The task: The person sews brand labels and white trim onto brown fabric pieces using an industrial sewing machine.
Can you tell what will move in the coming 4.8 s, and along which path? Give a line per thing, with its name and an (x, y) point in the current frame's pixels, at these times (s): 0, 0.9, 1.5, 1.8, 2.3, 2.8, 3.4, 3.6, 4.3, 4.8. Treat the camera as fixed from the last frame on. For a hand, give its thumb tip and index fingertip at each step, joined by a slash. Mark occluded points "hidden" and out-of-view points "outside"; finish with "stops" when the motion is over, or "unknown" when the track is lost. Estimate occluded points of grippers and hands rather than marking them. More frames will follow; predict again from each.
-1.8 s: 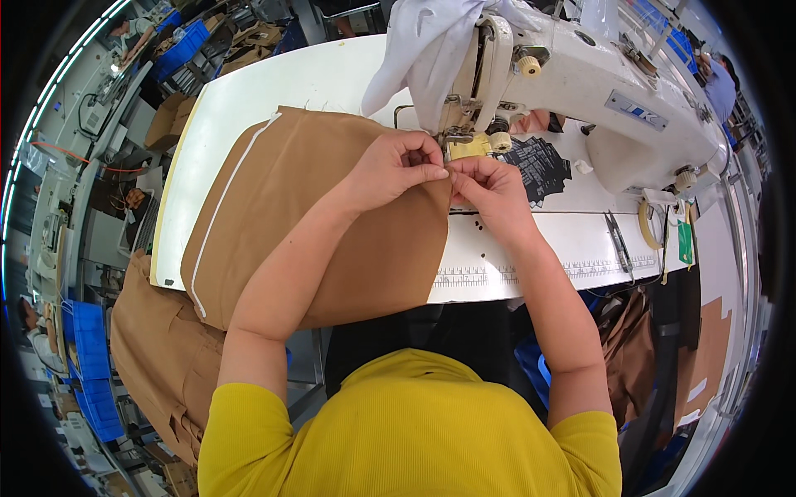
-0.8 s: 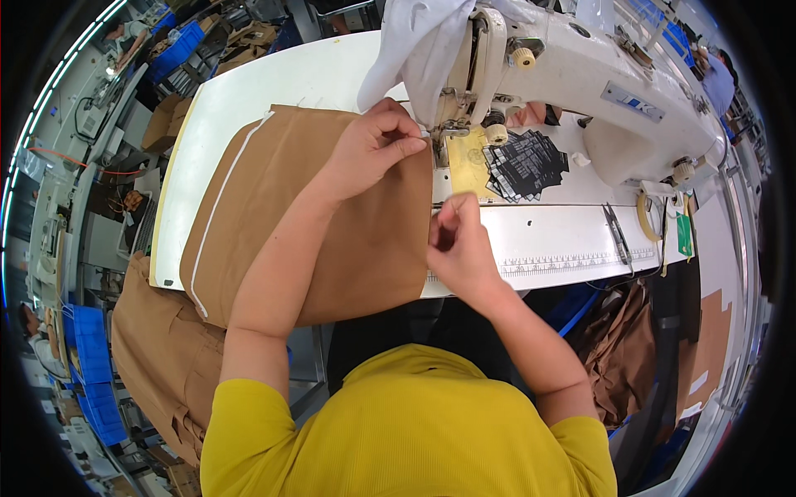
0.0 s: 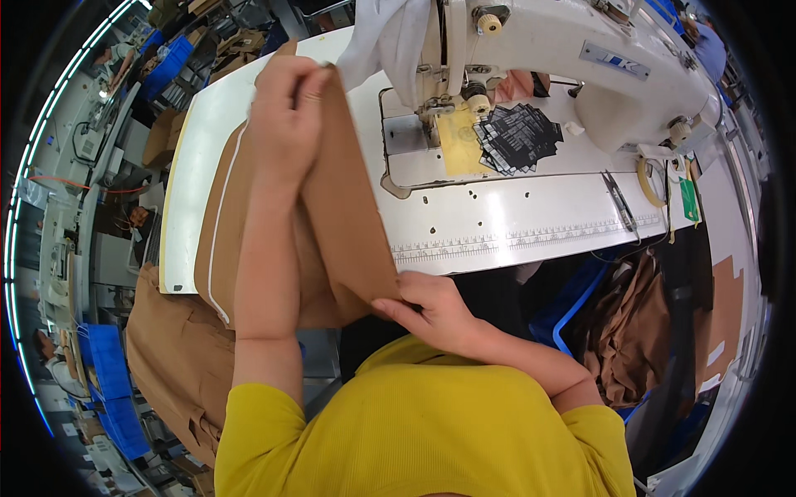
brown fabric piece with white trim: (305, 217) (320, 211) (319, 203) stops
left hand: (336, 77)/(328, 77) (426, 141)/(417, 136) (433, 151)/(418, 137) (429, 160)/(418, 153) (428, 150)/(420, 148) (418, 139)/(414, 137) (421, 168)/(424, 145) (422, 167)/(425, 143) (433, 167)/(435, 138) (434, 167)/(434, 137)
right hand: (380, 307)/(390, 303) (466, 293)/(461, 273) (444, 153)/(441, 155) (445, 159)/(442, 155) (444, 151)/(444, 146) (435, 163)/(440, 146) (438, 165)/(440, 142) (439, 165)/(441, 140) (480, 112)/(486, 105) (489, 91)/(495, 93)

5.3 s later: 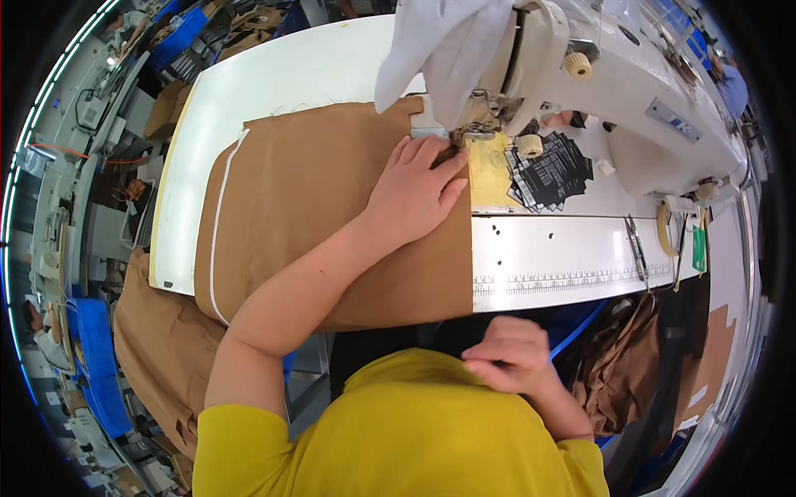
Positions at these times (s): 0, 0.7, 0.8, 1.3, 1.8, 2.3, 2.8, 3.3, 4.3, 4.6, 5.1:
brown fabric piece with white trim: (333, 211) (352, 230) (352, 231) (358, 242) (357, 243) (357, 242) (361, 242) (361, 244) (366, 257) (369, 257) (366, 244)
left hand: (456, 185)/(462, 153) (435, 345)/(455, 319) (431, 347)/(450, 328) (432, 348)/(425, 356) (430, 351)/(433, 357) (436, 352)/(433, 353) (419, 335)/(423, 332) (420, 343)/(425, 342) (437, 365)/(450, 360) (443, 359)/(454, 359) (368, 294)/(352, 270)
right hand: (464, 352)/(473, 349) (447, 332)/(446, 328) (448, 336)/(446, 333) (448, 356)/(445, 339) (458, 345)/(437, 337) (450, 335)/(437, 332) (446, 338)/(442, 338) (429, 327)/(423, 322) (442, 363)/(434, 353) (444, 365)/(438, 356) (461, 358)/(457, 350)

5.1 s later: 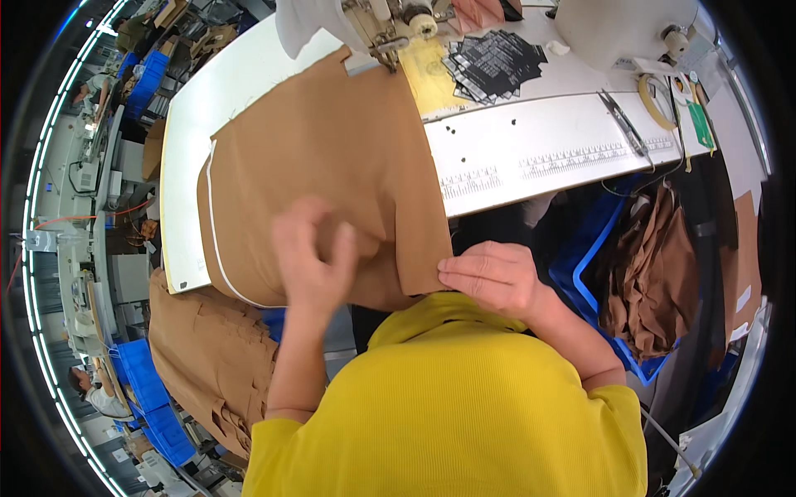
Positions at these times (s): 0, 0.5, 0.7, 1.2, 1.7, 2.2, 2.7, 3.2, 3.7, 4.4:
brown fabric piece with white trim: (323, 184) (304, 175) (301, 178) (305, 178) (300, 170) (294, 158) (288, 143) (280, 126) (281, 116) (271, 103)
left hand: (346, 236)/(323, 216) (358, 227)/(342, 164) (412, 263)/(424, 228) (434, 271)/(439, 265) (431, 256)/(437, 246) (425, 221)/(429, 209) (414, 171)/(422, 156) (398, 137)/(408, 124) (396, 133)/(410, 119) (370, 101)/(395, 91)
right hand: (457, 281)/(447, 272) (432, 281)/(425, 278) (442, 283)/(437, 280) (434, 147)/(427, 117) (423, 130)/(415, 92) (419, 118)/(411, 83) (420, 116)/(410, 82) (427, 107)/(410, 82) (438, 111)/(420, 99) (420, 109)/(410, 87)

